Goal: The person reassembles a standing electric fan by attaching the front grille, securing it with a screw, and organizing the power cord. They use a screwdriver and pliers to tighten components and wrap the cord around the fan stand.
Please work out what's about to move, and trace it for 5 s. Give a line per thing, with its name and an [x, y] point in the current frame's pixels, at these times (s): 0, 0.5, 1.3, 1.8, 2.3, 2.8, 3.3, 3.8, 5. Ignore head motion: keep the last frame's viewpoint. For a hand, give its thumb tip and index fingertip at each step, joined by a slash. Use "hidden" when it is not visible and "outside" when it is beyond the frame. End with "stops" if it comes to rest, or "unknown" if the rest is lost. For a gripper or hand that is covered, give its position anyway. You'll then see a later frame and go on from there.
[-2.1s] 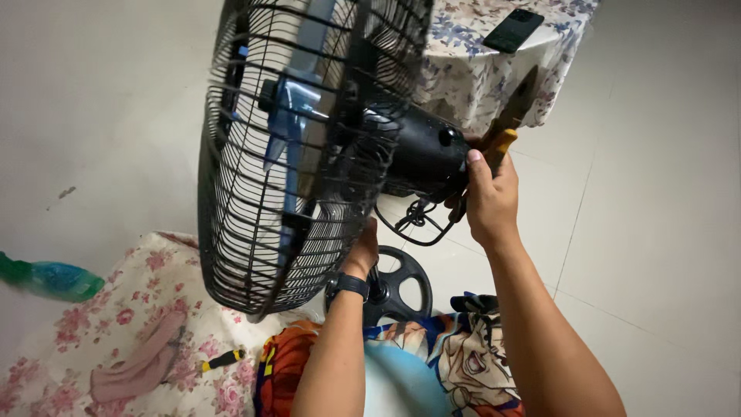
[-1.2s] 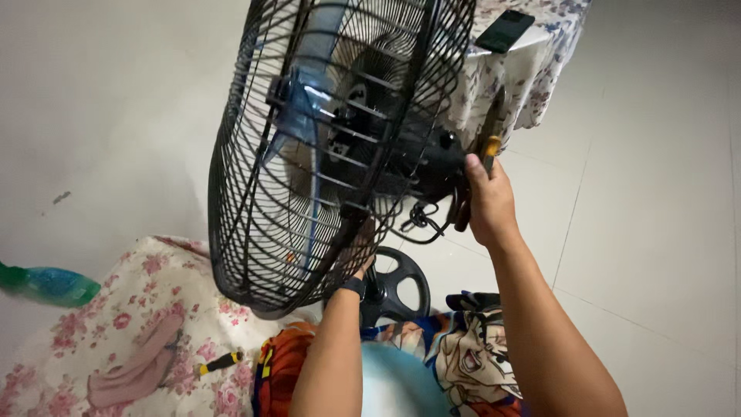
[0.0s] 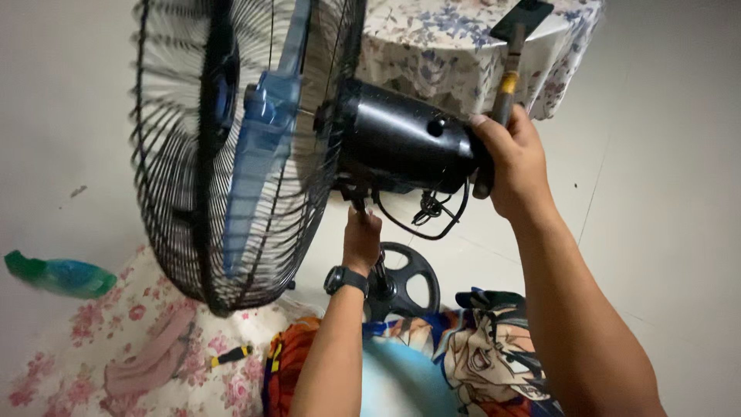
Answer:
black standing electric fan: [342, 127] [315, 132] [316, 123] [344, 122] [299, 120] [324, 112] [300, 118] [317, 120] [332, 135]
yellow-handled pliers: [508, 86] [491, 58] [509, 236] [502, 248] [501, 247] [475, 257] [474, 261] [427, 300] [459, 321]
left hand: [371, 220]/[369, 214] [375, 222]/[369, 216] [372, 187]/[357, 177] [384, 213]/[384, 211] [347, 208]/[348, 206] [385, 228]/[385, 223] [346, 207]/[347, 200] [351, 217]/[356, 203] [246, 292]/[243, 275]
right hand: [481, 119]/[482, 122] [466, 102]/[470, 99] [493, 243]/[489, 242] [487, 256]/[484, 257] [486, 256]/[484, 260] [464, 274]/[468, 272] [465, 285]/[465, 278] [440, 338]/[422, 308] [484, 361]/[468, 338]

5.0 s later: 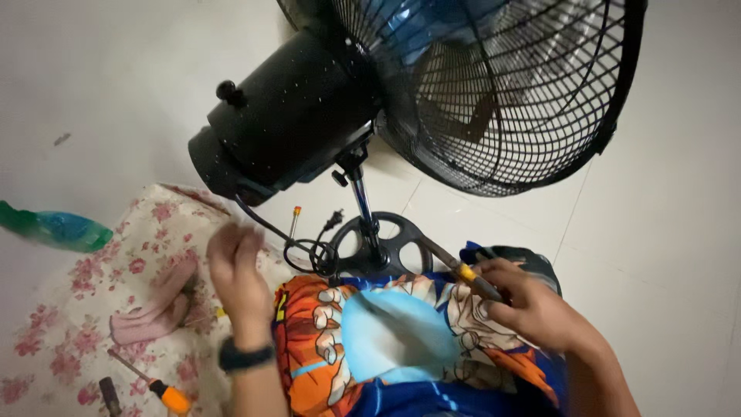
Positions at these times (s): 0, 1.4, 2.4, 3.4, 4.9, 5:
black standing electric fan: [345, 75] [345, 75] [333, 67] [342, 58] [342, 50] [342, 50]
yellow-handled pliers: [467, 273] [394, 239] [411, 188] [410, 173] [409, 163] [407, 165]
left hand: [252, 242]/[247, 226] [408, 242]/[400, 248] [362, 177]/[327, 148] [362, 157]/[352, 143] [408, 185]/[429, 182] [406, 185]/[428, 181]
right hand: [492, 310]/[475, 290] [409, 318]/[419, 273] [436, 245]/[450, 196] [439, 237]/[446, 181] [429, 224]/[450, 176] [426, 220]/[447, 174]

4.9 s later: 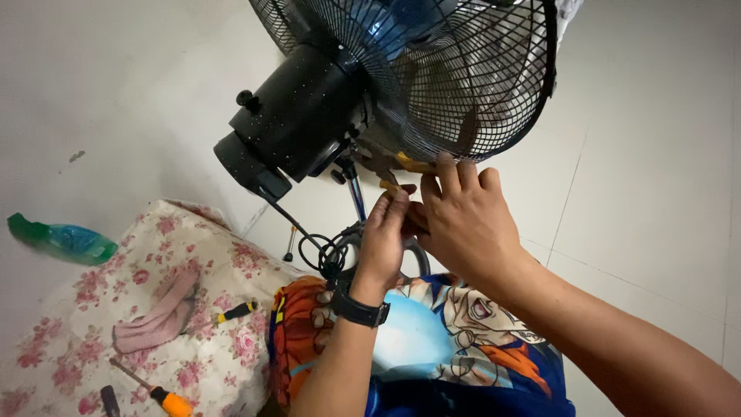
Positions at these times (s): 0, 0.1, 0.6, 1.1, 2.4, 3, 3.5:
black standing electric fan: [338, 75] [338, 75] [338, 75] [330, 61] [328, 55] [338, 66] [333, 62]
yellow-handled pliers: [399, 174] [398, 175] [395, 171] [390, 154] [384, 158] [389, 154] [387, 147]
left hand: [399, 194]/[418, 192] [397, 193]/[417, 191] [374, 192]/[378, 187] [350, 161]/[340, 153] [348, 149]/[334, 145] stops
right hand: [419, 228]/[437, 182] [416, 224]/[433, 180] [414, 206]/[417, 165] [395, 174]/[396, 133] [410, 186]/[398, 131] [404, 169]/[398, 126] [395, 161]/[399, 121]

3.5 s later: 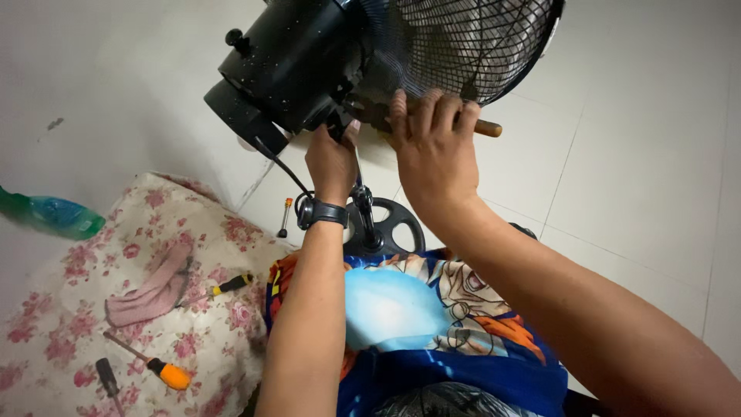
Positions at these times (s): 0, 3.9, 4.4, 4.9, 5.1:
black standing electric fan: [333, 25] hidden hidden [352, 11] [351, 12]
yellow-handled pliers: [390, 119] [397, 281] stops
left hand: [354, 124]/[338, 118] [396, 268]/[406, 261] stops

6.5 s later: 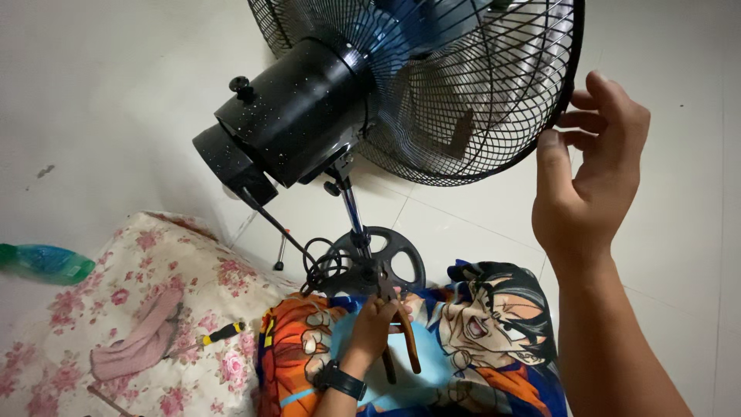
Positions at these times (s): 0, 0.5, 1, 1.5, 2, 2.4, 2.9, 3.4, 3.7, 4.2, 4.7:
yellow-handled pliers: [391, 310] [393, 310] [392, 310] [392, 309] [393, 310] [399, 308] [350, 306] [311, 309] [254, 308] [187, 353] [169, 383]
left hand: [393, 301]/[398, 291] [393, 301]/[399, 291] [393, 299]/[397, 290] [393, 298]/[397, 290] [392, 298]/[397, 290] [395, 300]/[405, 290] [353, 292]/[367, 271] [330, 326]/[336, 321] [267, 330]/[284, 318] [193, 379]/[203, 366] [178, 390]/[165, 388]
right hand: [553, 140]/[589, 93] [547, 161]/[574, 113] [523, 185]/[553, 137] [515, 184]/[536, 139] [509, 187]/[530, 140] [509, 189]/[528, 140] [378, 337]/[370, 312] [345, 329]/[341, 318] [338, 294]/[339, 284] [336, 262]/[350, 235] [342, 286]/[342, 269]

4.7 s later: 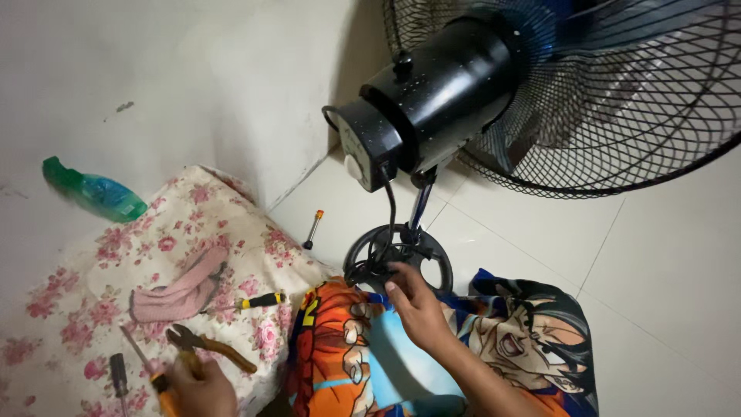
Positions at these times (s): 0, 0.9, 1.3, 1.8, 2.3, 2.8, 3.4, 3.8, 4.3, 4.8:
black standing electric fan: [492, 56] [492, 56] [492, 56] [489, 68] [474, 74] [442, 63] [488, 74] [456, 73] [414, 92] [432, 97]
black and yellow screwdriver: [261, 301] [367, 306] [471, 271] [477, 247] [480, 255] [505, 247] [549, 255] [515, 259] [506, 256] [535, 271]
left hand: [205, 352]/[193, 346] [374, 306]/[357, 277] [342, 213]/[330, 198] [432, 190]/[430, 182] [427, 183]/[423, 193] [442, 203]/[425, 197] [452, 199]/[456, 191] [442, 187]/[444, 182] [433, 163]/[429, 153] [444, 163]/[422, 149]
right hand: [389, 286]/[389, 268] [391, 350]/[389, 312] [456, 302]/[443, 274] [473, 278]/[452, 264] [477, 280]/[459, 268] [498, 272]/[484, 265] [528, 276]/[515, 261] [500, 281]/[487, 272] [493, 280]/[482, 270] [516, 286]/[512, 267]

